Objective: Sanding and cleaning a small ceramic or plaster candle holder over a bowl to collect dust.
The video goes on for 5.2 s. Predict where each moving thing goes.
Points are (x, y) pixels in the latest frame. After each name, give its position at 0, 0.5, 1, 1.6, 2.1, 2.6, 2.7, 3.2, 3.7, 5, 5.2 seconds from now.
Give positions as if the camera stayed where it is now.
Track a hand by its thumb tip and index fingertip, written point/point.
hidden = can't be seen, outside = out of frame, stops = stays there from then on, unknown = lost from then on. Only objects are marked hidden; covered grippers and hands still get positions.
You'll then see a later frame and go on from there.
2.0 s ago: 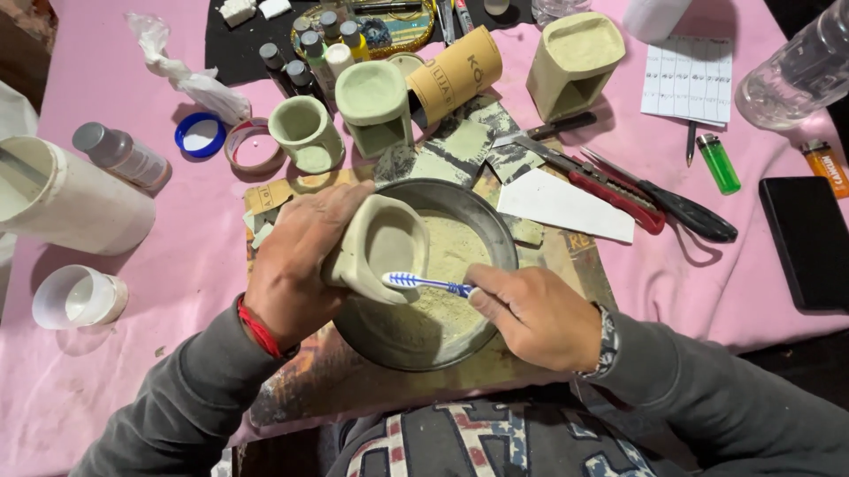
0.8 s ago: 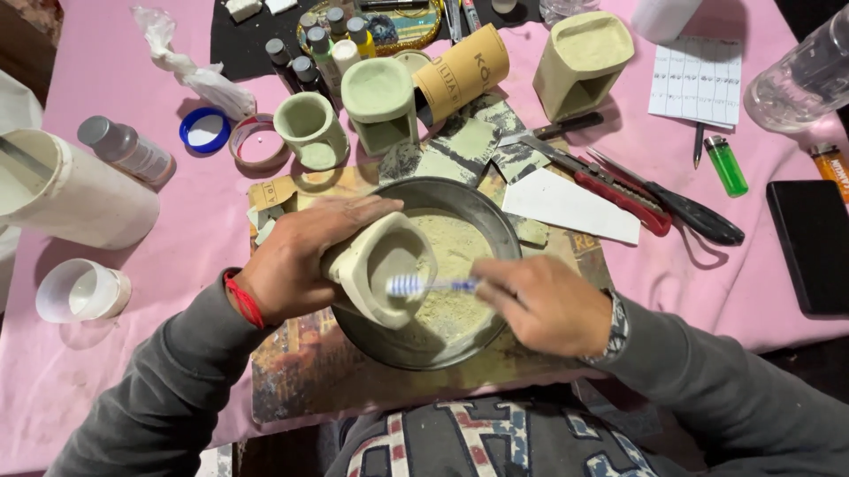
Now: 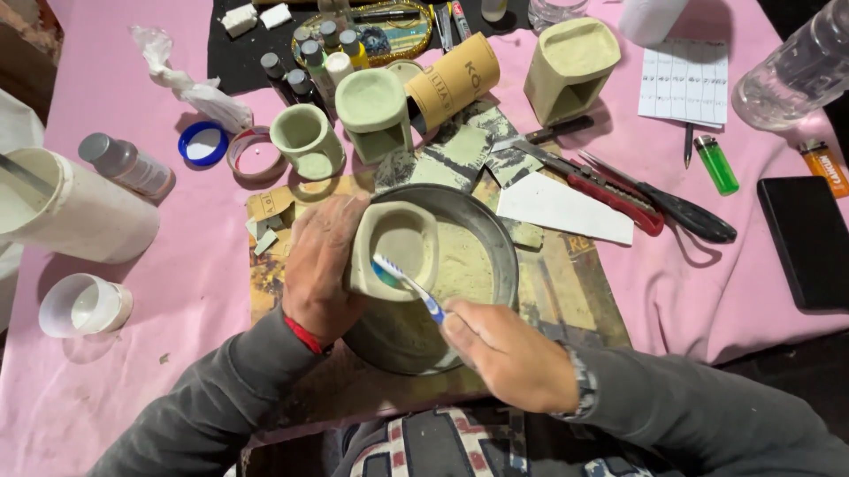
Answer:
square beige plaster candle holder: (391, 248) (382, 262) (396, 275) (392, 271) (392, 271) (388, 270) (395, 274) (383, 275) (391, 283) (390, 294) (386, 296)
blue and white toothbrush: (430, 303) (463, 267) (448, 304) (445, 291) (446, 295) (474, 277) (454, 275) (458, 296) (448, 306) (455, 262) (475, 273)
left hand: (378, 258)/(359, 199) (373, 273)/(376, 201) (390, 287)/(394, 214) (386, 287)/(387, 216) (385, 279)/(387, 213) (390, 287)/(385, 217) (396, 285)/(395, 219) (385, 293)/(382, 218) (391, 296)/(390, 223) (375, 294)/(391, 243) (364, 299)/(381, 242)
right hand: (449, 319)/(459, 342) (484, 290)/(489, 289) (477, 305)/(470, 300) (467, 306)/(473, 302) (469, 303)/(471, 298) (484, 293)/(491, 294) (475, 291)/(478, 286) (473, 309)/(476, 301) (477, 313)/(474, 305) (479, 278)/(476, 263) (491, 280)/(490, 269)

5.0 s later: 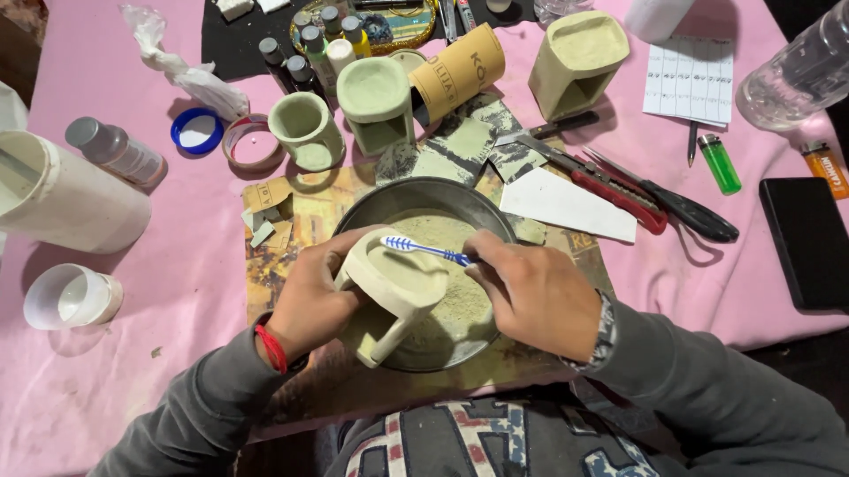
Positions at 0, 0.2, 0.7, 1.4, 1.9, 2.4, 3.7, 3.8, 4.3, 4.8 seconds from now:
square beige plaster candle holder: (387, 288) (384, 290) (377, 263) (377, 231) (368, 212) (366, 215) (365, 300) (369, 305) (388, 294) (374, 291)
blue and white toothbrush: (454, 256) (474, 267) (465, 252) (456, 267) (455, 259) (453, 258) (486, 274) (475, 275) (462, 266) (464, 270)
left hand: (372, 287)/(389, 236) (361, 292)/(378, 236) (372, 296)/(381, 202) (381, 238)/(430, 189) (396, 240)/(445, 201) (375, 231)/(431, 187) (353, 307)/(356, 254) (354, 315)/(347, 258) (369, 326)/(351, 253) (367, 311)/(331, 247)
right hand: (478, 272)/(475, 257) (490, 274)/(489, 264) (483, 272)/(480, 258) (481, 271)/(471, 248) (481, 260)/(475, 234) (479, 261)/(475, 231) (506, 307)/(494, 269) (505, 304)/(491, 264) (507, 281)/(473, 262) (508, 283)/(481, 262)

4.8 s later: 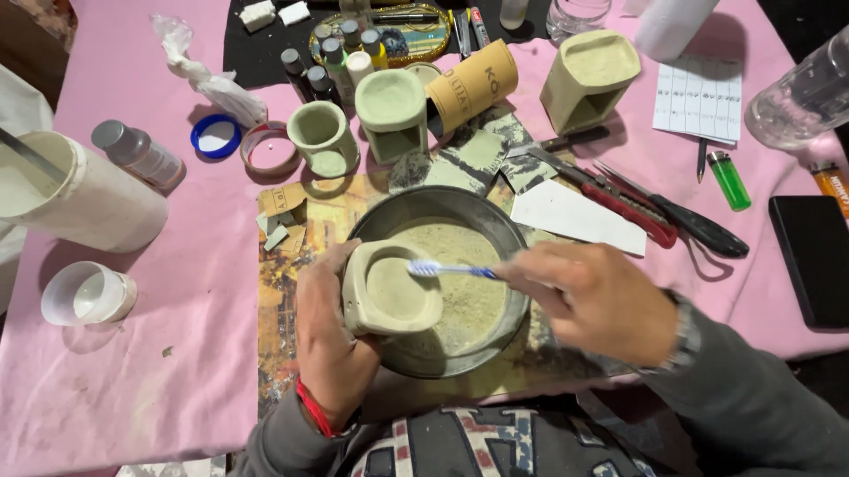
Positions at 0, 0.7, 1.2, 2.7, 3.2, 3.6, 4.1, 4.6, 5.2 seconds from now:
square beige plaster candle holder: (391, 289) (369, 225) (398, 220) (391, 275) (399, 275) (399, 278) (403, 273) (385, 257) (392, 235)
blue and white toothbrush: (480, 272) (479, 274) (508, 255) (479, 302) (497, 263) (497, 275) (474, 255) (508, 242) (495, 275)
left hand: (383, 309)/(352, 245) (391, 262)/(422, 224) (395, 263)/(434, 248) (385, 281)/(399, 220) (404, 275)/(413, 225) (406, 282)/(413, 229) (400, 273)/(412, 225) (387, 252)/(409, 214) (383, 247)/(401, 209)
right hand: (523, 285)/(496, 263) (512, 303)/(510, 280) (517, 295)/(509, 269) (534, 315)/(504, 294) (552, 300)/(512, 267) (555, 318)/(510, 286) (532, 287)/(501, 253) (541, 279)/(519, 247) (524, 304)/(517, 323)

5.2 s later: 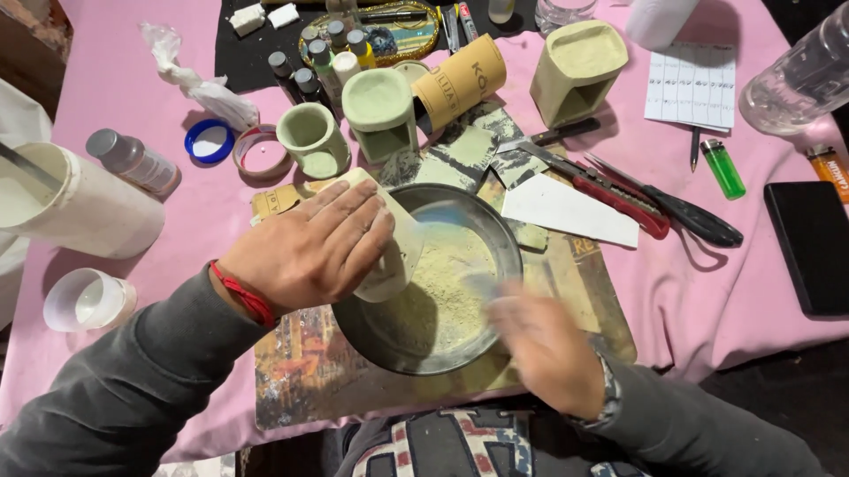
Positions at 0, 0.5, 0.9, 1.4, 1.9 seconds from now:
square beige plaster candle holder: (374, 236) (387, 229) (390, 230) (391, 238) (381, 277)
blue and white toothbrush: (480, 272) (462, 279) (451, 293) (520, 288) (537, 228)
left hand: (365, 248)/(381, 209) (377, 267)/(384, 246) (371, 256)/(375, 241) (365, 249)/(367, 233) (356, 257)/(353, 225)
right hand: (509, 300)/(504, 319) (496, 325)/(482, 350) (496, 329)/(487, 347) (492, 330)/(481, 309) (543, 279)/(522, 287)

